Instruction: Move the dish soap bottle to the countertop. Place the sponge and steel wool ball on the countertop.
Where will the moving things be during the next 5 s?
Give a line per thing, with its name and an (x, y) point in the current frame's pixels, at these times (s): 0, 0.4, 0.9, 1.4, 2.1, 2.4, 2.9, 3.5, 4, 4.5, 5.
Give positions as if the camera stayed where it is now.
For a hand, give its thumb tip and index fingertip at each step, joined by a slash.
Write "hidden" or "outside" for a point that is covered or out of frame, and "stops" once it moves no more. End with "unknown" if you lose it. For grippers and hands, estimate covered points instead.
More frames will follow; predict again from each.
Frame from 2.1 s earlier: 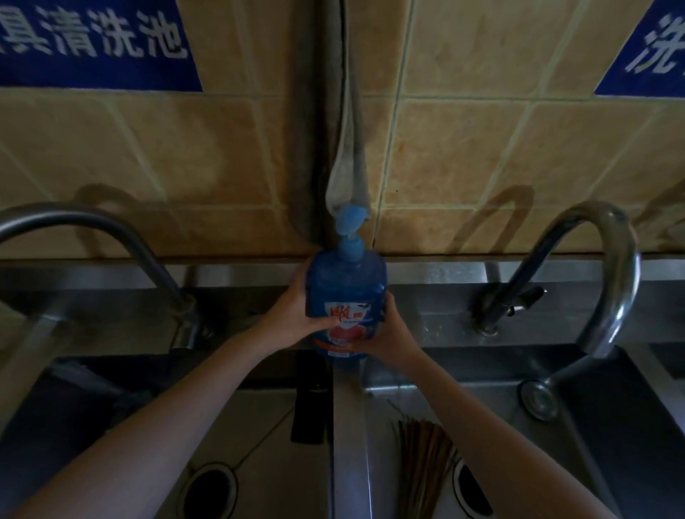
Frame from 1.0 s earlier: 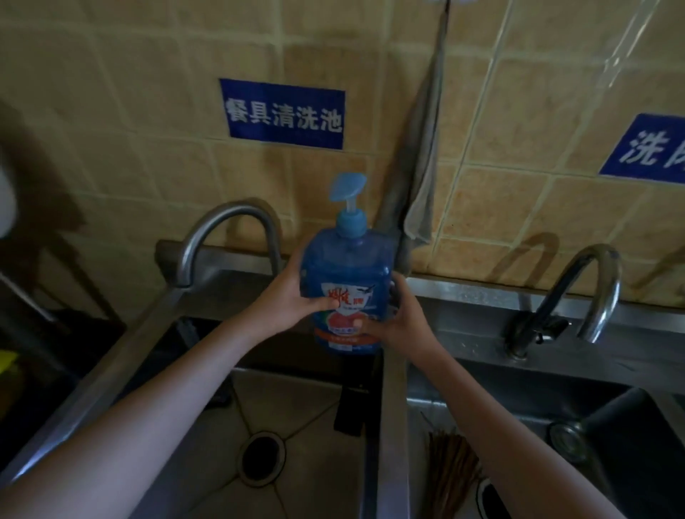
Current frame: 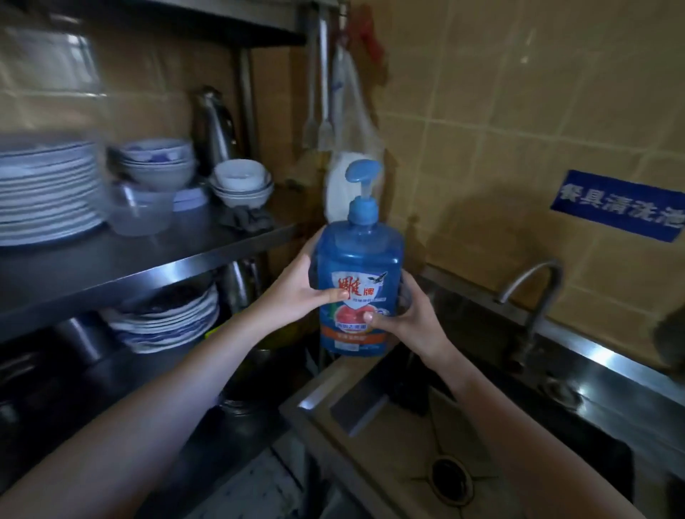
blue dish soap pump bottle: (359, 286) (233, 267) (170, 217) (169, 184) (172, 184) (172, 181) (170, 181) (170, 189) (170, 189) hidden hidden
left hand: (356, 291)/(335, 228) (228, 276)/(200, 208) (168, 223)/(131, 165) (168, 191)/(132, 145) (171, 187)/(140, 153) (174, 183)/(145, 148) (168, 193)/(119, 158) (153, 259)/(136, 230) (256, 328)/(255, 302) (393, 350)/(392, 330) (465, 383)/(466, 367)
right hand: (365, 318)/(380, 274) (251, 298)/(263, 249) (191, 245)/(199, 204) (182, 206)/(184, 178) (188, 207)/(187, 182) (187, 204)/(188, 180) (190, 208)/(201, 180) (225, 259)/(231, 224) (339, 340)/(348, 307) (455, 399)/(467, 371) (519, 440)/(530, 416)

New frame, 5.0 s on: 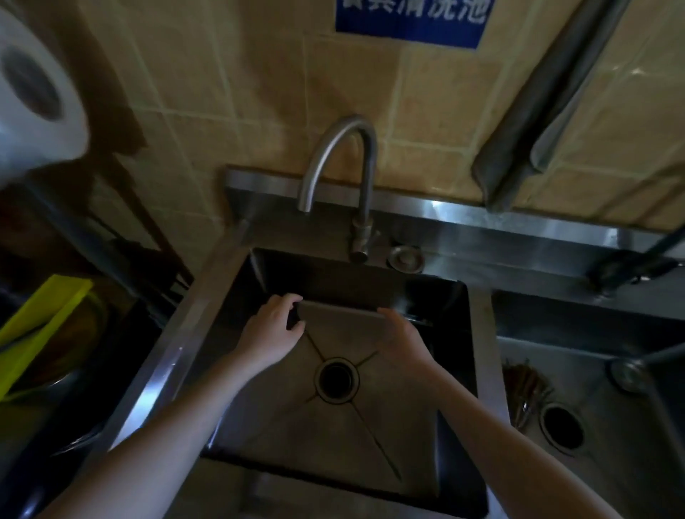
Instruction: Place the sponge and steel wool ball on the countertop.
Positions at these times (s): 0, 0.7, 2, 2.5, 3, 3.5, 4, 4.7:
dark rectangular sponge: hidden (417, 331) (409, 367) (367, 342) (344, 319) (347, 321) (351, 330) (349, 335)
steel wool ball: (292, 317) (292, 317) (292, 317) (292, 317) (292, 317) (278, 311) (285, 327) (293, 335)
left hand: (305, 318)/(302, 295) (346, 331)/(343, 309) (323, 340)/(321, 321) (296, 343)/(291, 322) (286, 333)/(280, 314) (292, 318)/(280, 298) (299, 340)/(286, 319) (292, 353)/(289, 323)
right hand: (375, 343)/(381, 309) (408, 347)/(414, 330) (394, 380)/(421, 368) (355, 356)/(377, 341) (335, 335)/(354, 320) (341, 337)/(356, 322) (345, 346)/(360, 330) (340, 354)/(358, 334)

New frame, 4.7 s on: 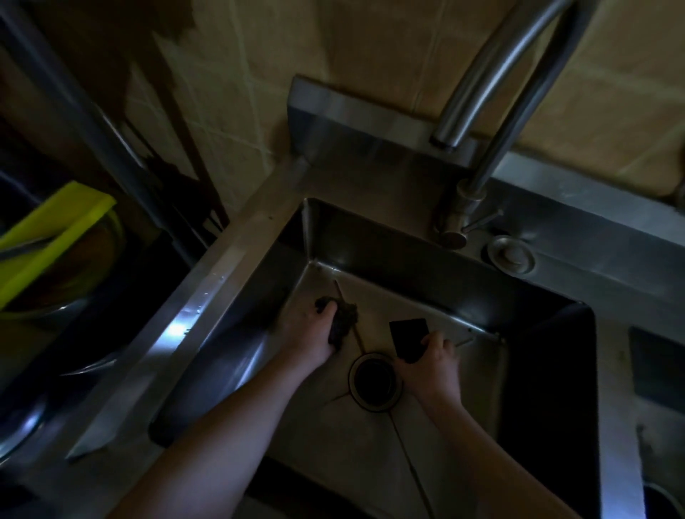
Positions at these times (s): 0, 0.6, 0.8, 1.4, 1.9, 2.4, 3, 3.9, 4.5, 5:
dark rectangular sponge: (410, 339) (397, 301) (389, 285) (342, 283) (267, 252) outside hidden hidden hidden hidden
steel wool ball: (336, 318) (301, 279) (273, 261) (221, 283) (129, 262) outside hidden hidden hidden hidden
left hand: (333, 342)/(335, 304) (306, 319)/(296, 265) (275, 305)/(258, 244) (225, 339)/(198, 276) (115, 322)/(80, 248) outside unknown
right hand: (395, 361)/(422, 340) (388, 328)/(416, 292) (376, 323)/(409, 274) (325, 327)/(369, 255) (257, 302)/(296, 224) outside unknown

